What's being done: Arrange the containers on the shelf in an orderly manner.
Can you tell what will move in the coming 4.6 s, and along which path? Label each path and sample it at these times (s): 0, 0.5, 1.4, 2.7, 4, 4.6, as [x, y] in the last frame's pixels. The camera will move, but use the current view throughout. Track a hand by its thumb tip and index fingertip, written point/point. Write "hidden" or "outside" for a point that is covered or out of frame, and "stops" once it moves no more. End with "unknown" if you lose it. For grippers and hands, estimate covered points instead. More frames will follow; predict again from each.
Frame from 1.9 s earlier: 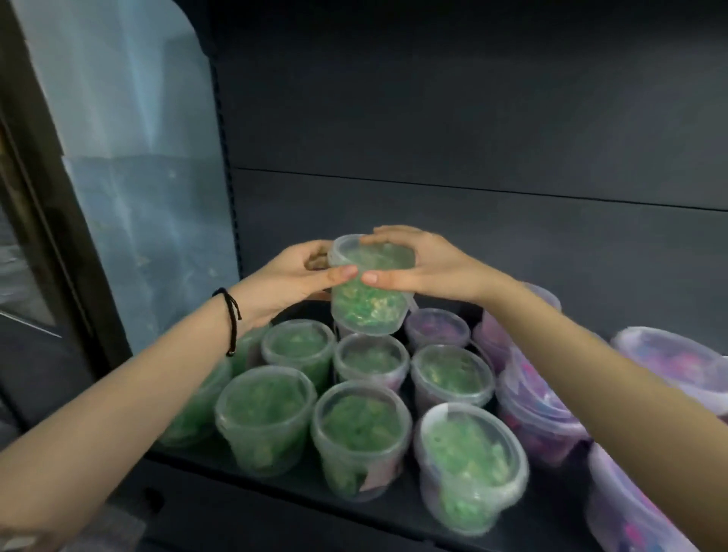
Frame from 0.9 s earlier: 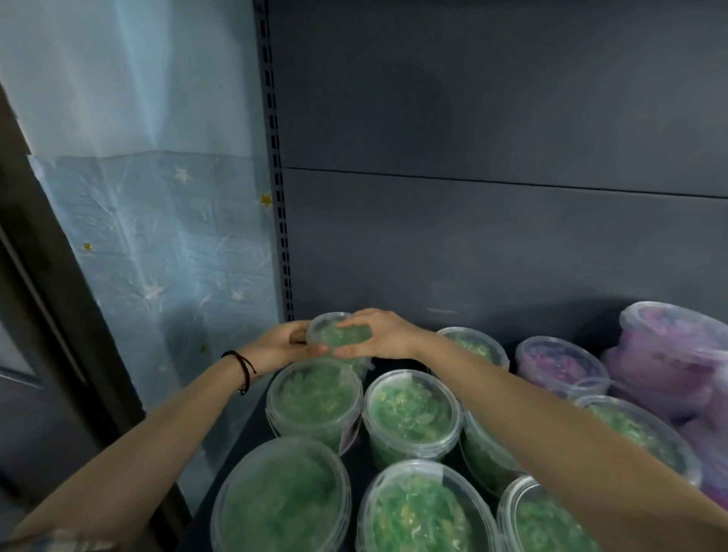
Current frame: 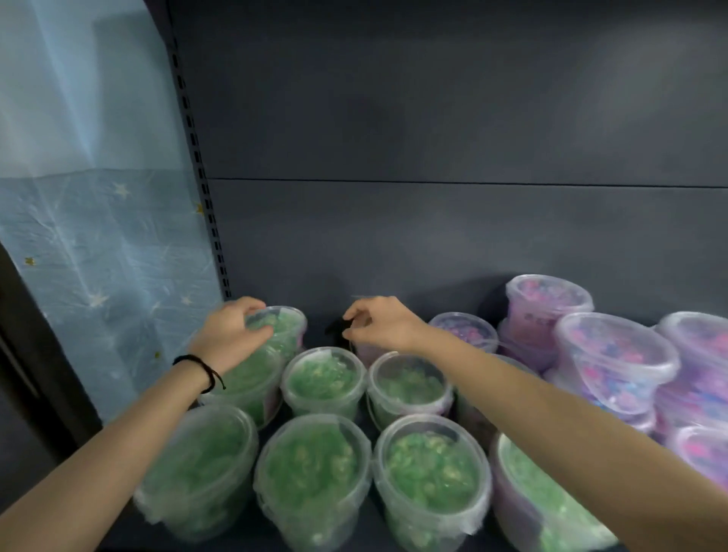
clear tub of green pods: [324, 382] [324, 382] [324, 382] [324, 382] [304, 335] [319, 334]
clear tub of green pods: [313, 478] [313, 478] [313, 478] [313, 478] [316, 397] [302, 381]
clear tub of green pods: hidden outside outside outside [345, 311] [297, 461]
clear tub of pink and blue pods: [700, 458] [700, 458] [723, 495] [711, 494] stops
left hand: [271, 328]/[267, 310] [613, 451]/[549, 414] outside [544, 533]/[468, 472] [350, 404]/[318, 355] [222, 430]/[204, 407]
right hand: [343, 334]/[344, 320] [666, 395]/[640, 361] outside outside [325, 309]/[333, 276] [260, 517]/[265, 409]

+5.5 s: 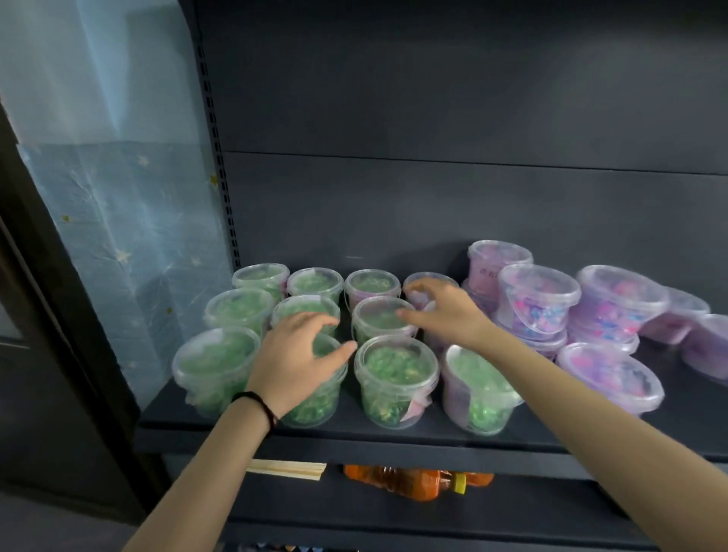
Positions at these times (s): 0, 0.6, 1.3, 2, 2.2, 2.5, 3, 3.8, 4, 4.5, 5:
clear tub of green pods: [441, 328] [441, 328] [441, 328] [441, 328] [441, 328] [441, 328] [441, 328] [441, 328] [441, 328] [441, 328] [446, 298]
clear tub of green pods: [482, 387] [482, 387] [482, 387] [482, 387] [482, 387] [482, 387] [482, 387] [482, 387] [482, 387] [487, 384] [462, 341]
clear tub of green pods: outside outside outside outside outside outside outside outside outside outside [615, 415]
clear tub of pink and blue pods: [428, 288] [421, 288] [441, 234] [727, 319] [708, 362] [677, 378] [689, 378] stops
clear tub of pink and blue pods: [609, 381] [609, 381] [609, 381] [609, 381] [609, 381] [609, 381] [609, 381] [608, 388] [645, 393] [625, 391] [606, 388]
left hand: [357, 344]/[341, 320] [417, 349]/[382, 312] [417, 352]/[383, 317] [551, 372]/[496, 351] [550, 373]/[499, 349] [542, 369]/[498, 348] [529, 374]/[496, 370] [672, 404]/[604, 375] [724, 390]/[657, 352] [530, 404]/[506, 379] [474, 345]/[472, 332]
right hand: [394, 315]/[402, 294] [405, 302]/[426, 271] [430, 225]/[444, 200] [718, 301]/[704, 280] [695, 355]/[687, 326] [663, 381]/[661, 345] outside outside outside [684, 438]/[663, 367] [557, 451]/[557, 381]

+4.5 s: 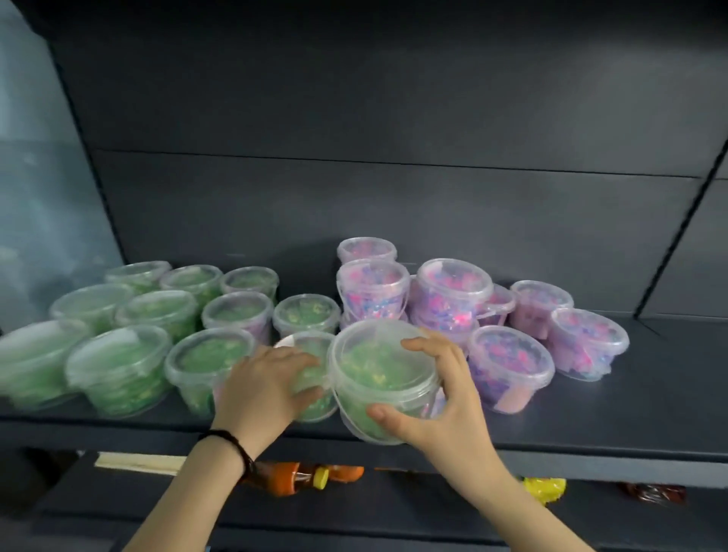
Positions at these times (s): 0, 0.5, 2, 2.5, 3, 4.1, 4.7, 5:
clear tub of green pods: [306, 315] [303, 292] [294, 286] [294, 286] [294, 286] [297, 286] [304, 282] [304, 282]
clear tub of green pods: [307, 373] [304, 332] [289, 320] [289, 320] [302, 320] [276, 312] stops
clear tub of green pods: [383, 379] [315, 394] [291, 383] [280, 383] [293, 381] [302, 383] stops
left hand: [324, 391]/[317, 368] [299, 335]/[311, 324] [181, 389]/[203, 369] [187, 377]/[206, 361] [267, 376]/[275, 339] [179, 326]/[195, 300] [161, 287]/[160, 273] [158, 304]/[151, 277]
right hand: [368, 414]/[399, 349] [293, 433]/[332, 367] [273, 388]/[286, 364] [242, 343]/[277, 354] [277, 327]/[291, 310] [278, 289]/[282, 286] [194, 277]/[204, 267] [160, 281]/[204, 269]

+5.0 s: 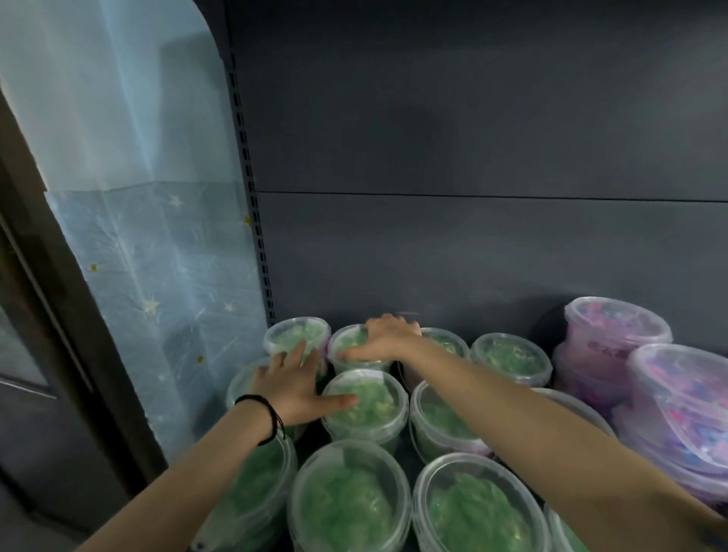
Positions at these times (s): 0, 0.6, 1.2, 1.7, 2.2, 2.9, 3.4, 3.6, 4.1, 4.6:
clear tub of green pods: [248, 387] [248, 387] [248, 387] [248, 387] [248, 387] [248, 387] [275, 393] [265, 394] [238, 399] [254, 394]
clear tub of green pods: [364, 407] [364, 407] [364, 407] [364, 407] [364, 407] [364, 407] [357, 407] [364, 405] [360, 408] [348, 410]
left hand: [357, 399]/[318, 346] [351, 401]/[322, 357] [311, 342]/[305, 319] [304, 343]/[280, 342] [279, 342]/[292, 324] [273, 331]/[272, 322] [291, 409]/[285, 353] [260, 415]/[286, 363] [221, 412]/[251, 398] [253, 416]/[276, 368]
right hand: [336, 355]/[368, 331] [381, 361]/[350, 340] [353, 362]/[340, 340] [334, 377]/[333, 335] [334, 375]/[332, 335] [331, 374]/[329, 337] [319, 425]/[322, 377] [332, 422]/[346, 357] [350, 435]/[332, 377] [331, 436]/[319, 371]

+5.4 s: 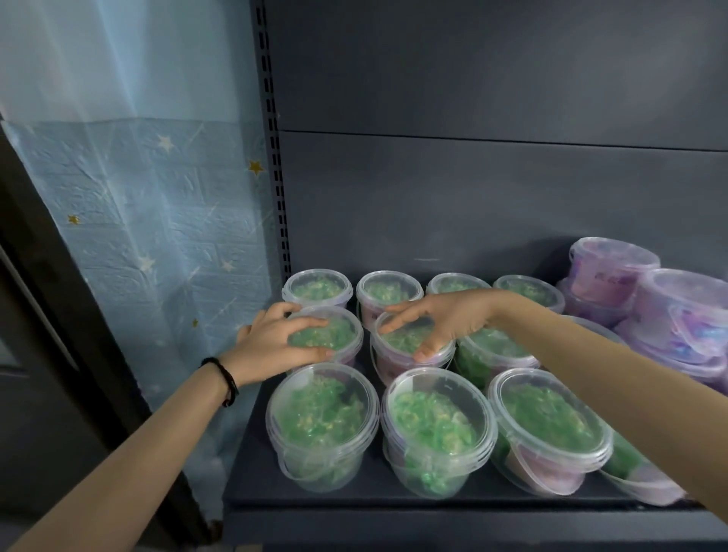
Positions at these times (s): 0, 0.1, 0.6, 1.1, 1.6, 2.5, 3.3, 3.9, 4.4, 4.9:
clear tub of green pods: [322, 423] [322, 423] [327, 429] [315, 455] [299, 466] [331, 427] [328, 428] [283, 414] stops
clear tub of green pods: [437, 430] [437, 430] [435, 431] [428, 433] [437, 434] [441, 429] [444, 435] [425, 434] [422, 434] [420, 430]
clear tub of green pods: [496, 355] [496, 355] [496, 355] [496, 355] [496, 355] [496, 355] [496, 355] [496, 355] [505, 345] [481, 343]
clear tub of green pods: [548, 429] [548, 429] [548, 429] [548, 429] [548, 429] [548, 429] [548, 429] [513, 423] stops
left hand: [337, 354]/[335, 323] [340, 360]/[338, 328] [381, 415]/[356, 368] [339, 510]/[352, 441] [347, 516]/[344, 437] [379, 482]/[357, 417] [417, 449]/[388, 375] [418, 464]/[405, 404] [423, 468]/[399, 404] [425, 465]/[400, 405]
right hand: [415, 364]/[376, 332] [414, 365]/[375, 335] [430, 407]/[405, 379] [439, 452]/[388, 406] [483, 435]/[442, 447] [462, 459]/[420, 414] [491, 463]/[440, 391] [546, 473]/[498, 396] [506, 355]/[485, 325] [458, 350]/[462, 320]

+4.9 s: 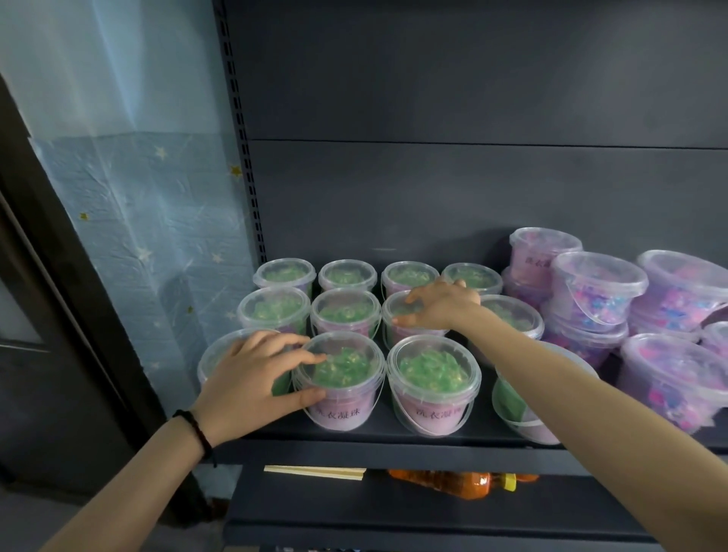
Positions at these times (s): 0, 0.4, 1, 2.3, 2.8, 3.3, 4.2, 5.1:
clear tub of green pods: [433, 382] [433, 382] [433, 382] [437, 382] [417, 378] stops
clear tub of green pods: [508, 322] [504, 329] [489, 328] [491, 317] stops
clear tub of green pods: [539, 396] [539, 396] [539, 396] [518, 386] [538, 390] [524, 379] stops
clear tub of pink and blue pods: [673, 379] [673, 379] [673, 379] [673, 379] outside outside outside outside
left hand: [324, 392]/[324, 358] [324, 391]/[329, 356] [329, 386]/[334, 354] [463, 394]/[453, 351] [585, 400]/[530, 369] [645, 407]/[595, 355] [697, 422]/[656, 384] [705, 419]/[641, 372]
right hand: [388, 320]/[402, 298] [485, 305]/[478, 296] [496, 338]/[477, 323] [522, 362]/[521, 341] [682, 372]/[665, 355] [692, 410]/[671, 387] [678, 385]/[652, 360] outside

